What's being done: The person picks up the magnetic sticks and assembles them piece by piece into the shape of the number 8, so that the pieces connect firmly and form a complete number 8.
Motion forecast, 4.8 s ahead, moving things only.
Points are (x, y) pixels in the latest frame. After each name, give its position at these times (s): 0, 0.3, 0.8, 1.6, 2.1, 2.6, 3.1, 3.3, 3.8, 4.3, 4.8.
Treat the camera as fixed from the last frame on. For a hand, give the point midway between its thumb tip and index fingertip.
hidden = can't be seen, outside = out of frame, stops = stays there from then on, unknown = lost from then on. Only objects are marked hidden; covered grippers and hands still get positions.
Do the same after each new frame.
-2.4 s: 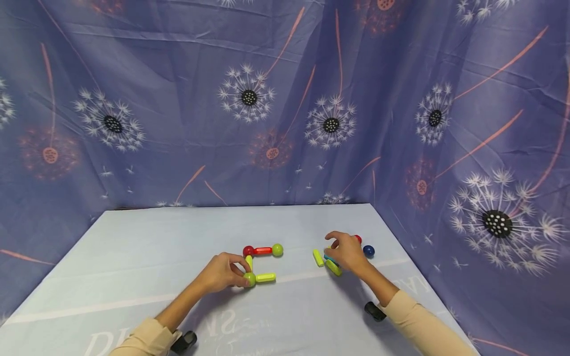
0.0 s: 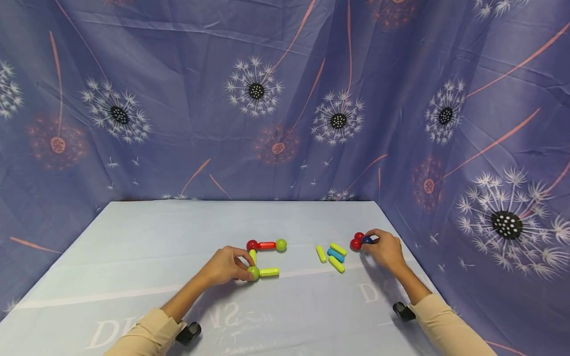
dark blue magnetic ball: (366, 241) (356, 240) (332, 246) (303, 263) (294, 270) (290, 271) (287, 272) stops
right hand: (366, 243) (356, 241) (330, 249) (300, 268) (290, 274) (287, 275) (283, 276) (282, 276) (282, 274) (301, 255) (317, 246)

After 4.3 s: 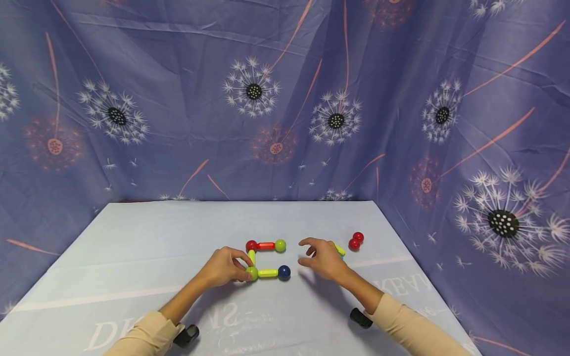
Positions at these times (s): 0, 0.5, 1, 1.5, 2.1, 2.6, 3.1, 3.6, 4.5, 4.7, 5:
yellow-green magnetic stick: (319, 252) (319, 252) (318, 251) (318, 251) (316, 251) (315, 251) (311, 248) (299, 248) (285, 247) (284, 249) (282, 251)
right hand: (299, 255) (315, 246) (316, 252) (317, 253) (315, 254) (314, 254) (309, 251) (297, 251) (283, 251) (281, 252) (280, 254)

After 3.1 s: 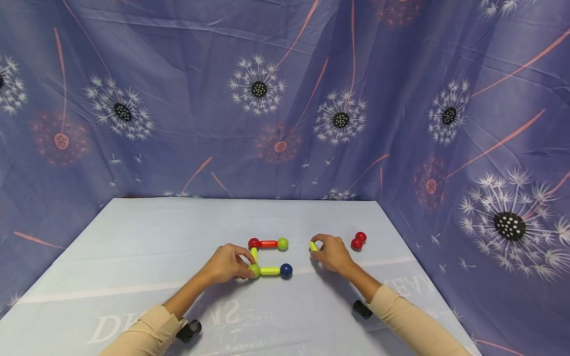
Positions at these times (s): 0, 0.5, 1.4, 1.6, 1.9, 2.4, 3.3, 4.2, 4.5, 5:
magnetic stick-and-ball assembly: (267, 257) (267, 257) (268, 257) (268, 257) (268, 257) (270, 257) (269, 257) (269, 248) stops
dark blue magnetic ball: (286, 270) (286, 270) (286, 270) (286, 270) (286, 270) (286, 270) (286, 269) (285, 259) (284, 254) (284, 252)
yellow-green magnetic stick: (313, 247) (302, 247) (288, 246) (287, 247) (285, 250) (285, 251) (283, 252) (284, 247) (282, 242) (282, 241)
left hand: (253, 274) (253, 273) (253, 274) (253, 274) (254, 274) (254, 273) (254, 274) (255, 263) (254, 258) (252, 254)
right hand: (312, 250) (300, 250) (286, 249) (284, 251) (282, 253) (282, 251) (282, 250) (283, 254) (281, 250) (281, 249)

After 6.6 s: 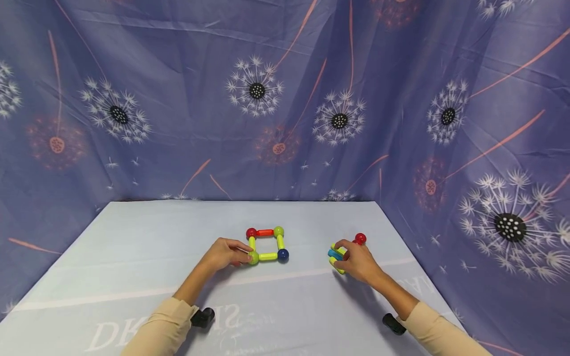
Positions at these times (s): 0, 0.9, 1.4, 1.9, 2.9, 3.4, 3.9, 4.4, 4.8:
yellow-green magnetic stick: (337, 264) (336, 263) (323, 261) (296, 256) (265, 268) (261, 270) (258, 269) stops
right hand: (336, 259) (337, 268) (323, 264) (296, 259) (264, 272) (261, 273) (259, 272) (256, 275) (253, 276)

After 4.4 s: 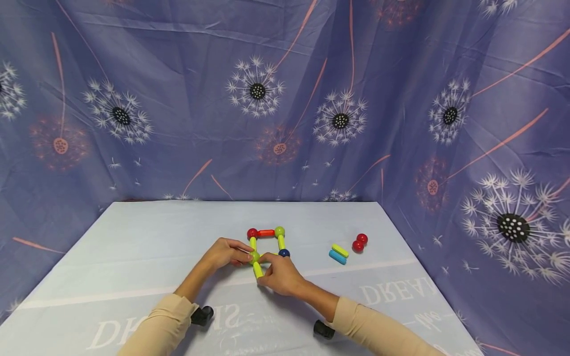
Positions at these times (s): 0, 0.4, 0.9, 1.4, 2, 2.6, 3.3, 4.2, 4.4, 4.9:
right hand: (257, 276) (254, 276) (253, 277) (253, 277) (254, 277) (258, 272) (304, 249) (358, 245) stops

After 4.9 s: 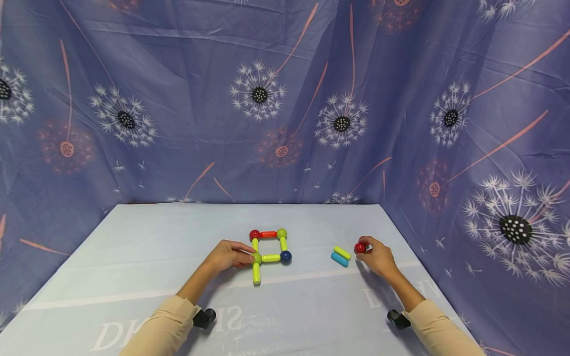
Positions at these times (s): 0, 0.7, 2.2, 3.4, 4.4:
red magnetic ball: (360, 248) (361, 249) (331, 246) (279, 274) (260, 290)
right hand: (361, 251) (361, 252) (331, 247) (276, 279) (257, 296)

